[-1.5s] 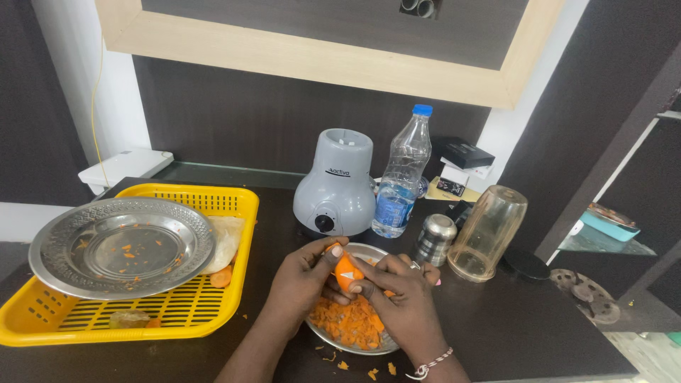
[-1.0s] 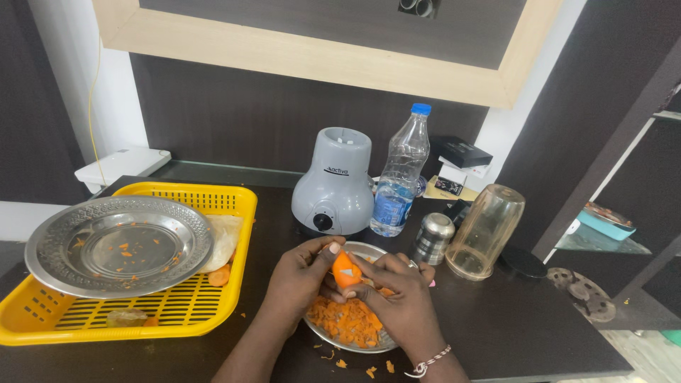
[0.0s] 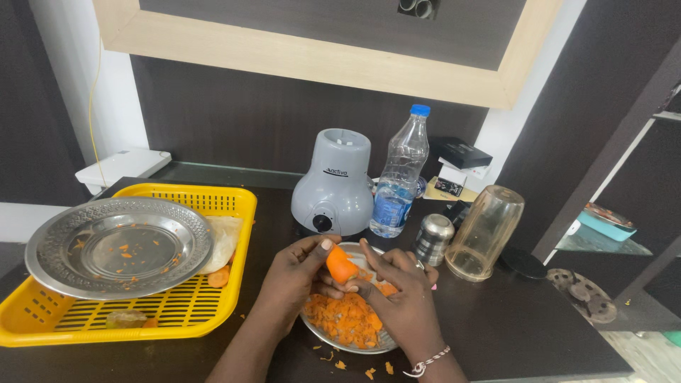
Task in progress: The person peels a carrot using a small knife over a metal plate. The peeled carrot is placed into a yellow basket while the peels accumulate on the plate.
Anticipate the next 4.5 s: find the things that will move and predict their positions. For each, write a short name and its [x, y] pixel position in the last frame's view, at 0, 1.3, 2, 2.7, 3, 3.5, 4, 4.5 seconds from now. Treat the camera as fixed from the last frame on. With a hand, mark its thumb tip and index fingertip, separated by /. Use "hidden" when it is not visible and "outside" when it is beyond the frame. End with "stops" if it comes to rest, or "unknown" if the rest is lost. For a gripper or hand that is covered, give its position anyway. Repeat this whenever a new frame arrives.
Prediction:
left hand: [330, 241]/[338, 243] [332, 246]/[337, 231] [339, 250]/[336, 233] [335, 252]/[331, 234] [333, 248]/[334, 229] [330, 246]/[338, 239] [331, 248]/[341, 242] [333, 250]/[338, 245]
right hand: [350, 287]/[361, 248] [363, 270]/[363, 243] [367, 269]/[365, 255] [341, 291]/[357, 241] [351, 286]/[360, 240] [345, 283]/[353, 238] [347, 283]/[351, 242] [352, 288]/[348, 256]

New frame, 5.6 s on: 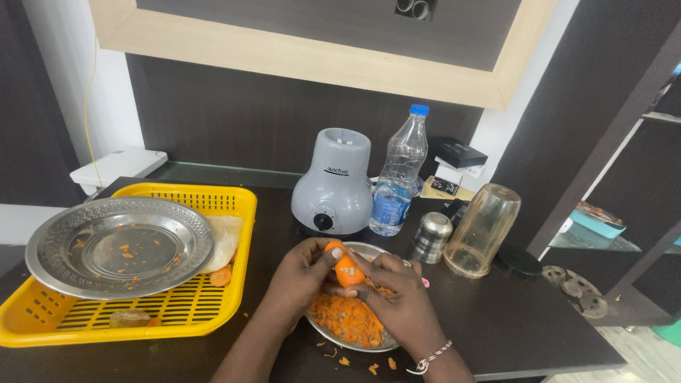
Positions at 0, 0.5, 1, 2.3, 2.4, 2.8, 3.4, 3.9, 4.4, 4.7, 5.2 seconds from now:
left hand: [336, 247]/[342, 250] [337, 249]/[341, 248] [341, 247]/[348, 252] [341, 246]/[343, 254] [342, 246]/[344, 256] [341, 244]/[344, 254] [339, 241]/[341, 265] [341, 240]/[338, 269] [348, 254]/[354, 256] [345, 254]/[354, 258] [343, 248]/[351, 251]
right hand: [351, 293]/[351, 259] [346, 289]/[361, 240] [354, 285]/[355, 259] [341, 295]/[361, 245] [340, 294]/[359, 248] [346, 293]/[356, 262] [348, 295]/[360, 247] [352, 291]/[361, 250] [350, 285]/[369, 236] [351, 292]/[363, 242] [349, 288]/[362, 243]

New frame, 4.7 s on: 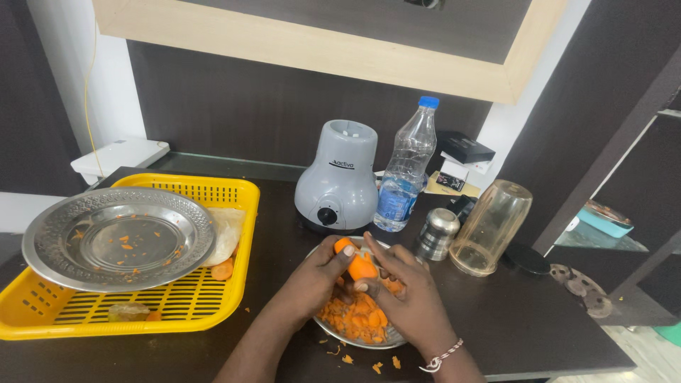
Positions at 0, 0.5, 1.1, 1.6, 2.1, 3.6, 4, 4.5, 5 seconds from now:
orange carrot: [358, 262] [354, 260] [354, 260] [348, 257] [348, 263] [349, 271] [349, 271] [348, 273] [351, 277]
left hand: [350, 248]/[358, 253] [348, 243]/[355, 246] [348, 240]/[354, 250] [340, 236]/[347, 249] [342, 237]/[344, 253] [342, 235]/[347, 247] [346, 236]/[351, 252] [343, 238]/[350, 256] [345, 242]/[349, 259]
right hand: [355, 288]/[367, 236] [354, 284]/[367, 238] [353, 285]/[365, 238] [355, 284]/[363, 242] [355, 283]/[362, 255] [348, 294]/[357, 244] [349, 291]/[353, 257] [349, 294]/[356, 263] [344, 302]/[355, 257]

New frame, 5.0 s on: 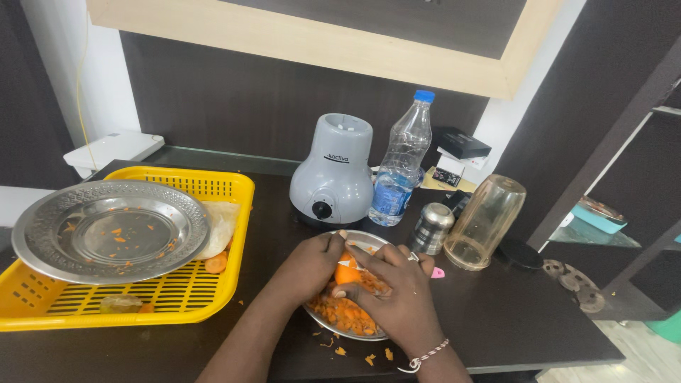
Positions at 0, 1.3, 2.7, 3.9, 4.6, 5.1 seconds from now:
orange carrot: [346, 270] [351, 261] [354, 254] [351, 261] [348, 257] [345, 263]
small pink-handled knife: [389, 268] [396, 263] [404, 267] [392, 266] [396, 263] [392, 270]
left hand: [340, 235]/[344, 252] [340, 230]/[354, 250] [359, 267]/[366, 243] [349, 277]/[363, 245] [348, 276]/[358, 235] [354, 283]/[364, 240]
right hand: [339, 295]/[350, 250] [346, 290]/[367, 237] [362, 266]/[373, 227] [353, 274]/[356, 237] [342, 278]/[367, 219] [350, 267]/[351, 232]

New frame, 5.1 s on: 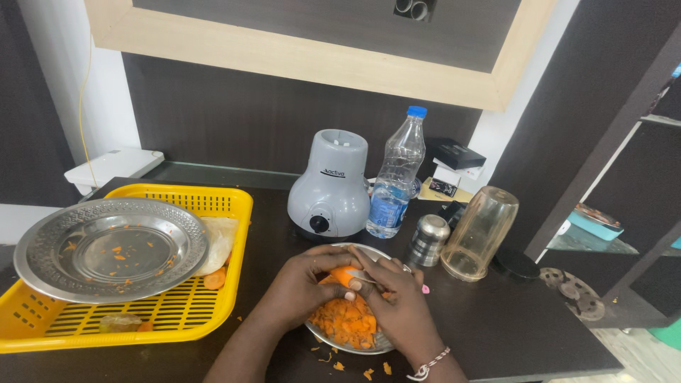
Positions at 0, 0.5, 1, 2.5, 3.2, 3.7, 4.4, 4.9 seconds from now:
left hand: [352, 297]/[361, 254] [348, 290]/[353, 254] [352, 293]/[357, 258] [348, 289]/[347, 259] [351, 289]/[352, 263] [351, 288]/[353, 267] [349, 283]/[348, 252] [352, 281]/[346, 253]
right hand: [347, 281]/[348, 246] [347, 284]/[366, 234] [350, 283]/[355, 246] [347, 285]/[362, 240] [348, 279]/[356, 240] [351, 278]/[355, 253] [352, 274]/[362, 235] [359, 275]/[362, 237]

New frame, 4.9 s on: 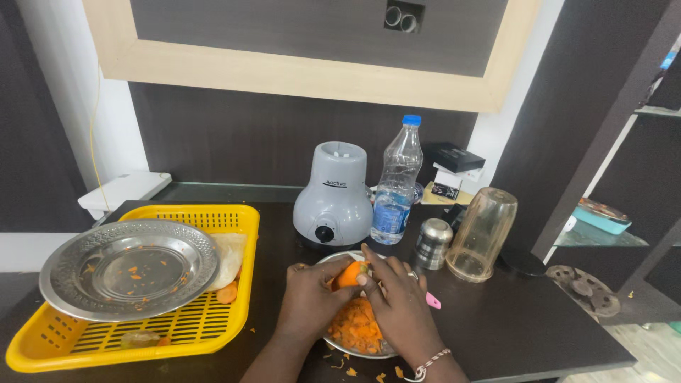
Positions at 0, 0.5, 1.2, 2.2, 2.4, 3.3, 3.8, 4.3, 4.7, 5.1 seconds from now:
left hand: [357, 289]/[350, 261] [357, 292]/[351, 261] [358, 298]/[352, 271] [355, 289]/[351, 268] [354, 288]/[350, 270] [344, 286]/[340, 271] [341, 286]/[341, 269] [356, 300]/[357, 278] [355, 304]/[355, 288] [356, 306]/[360, 290]
right hand: [363, 282]/[365, 245] [361, 286]/[368, 246] [359, 281]/[358, 258] [349, 281]/[354, 265] [350, 278]/[354, 266] [341, 274]/[351, 278] [342, 277]/[350, 269] [341, 287]/[342, 276] [340, 286]/[343, 274] [344, 290]/[348, 280]

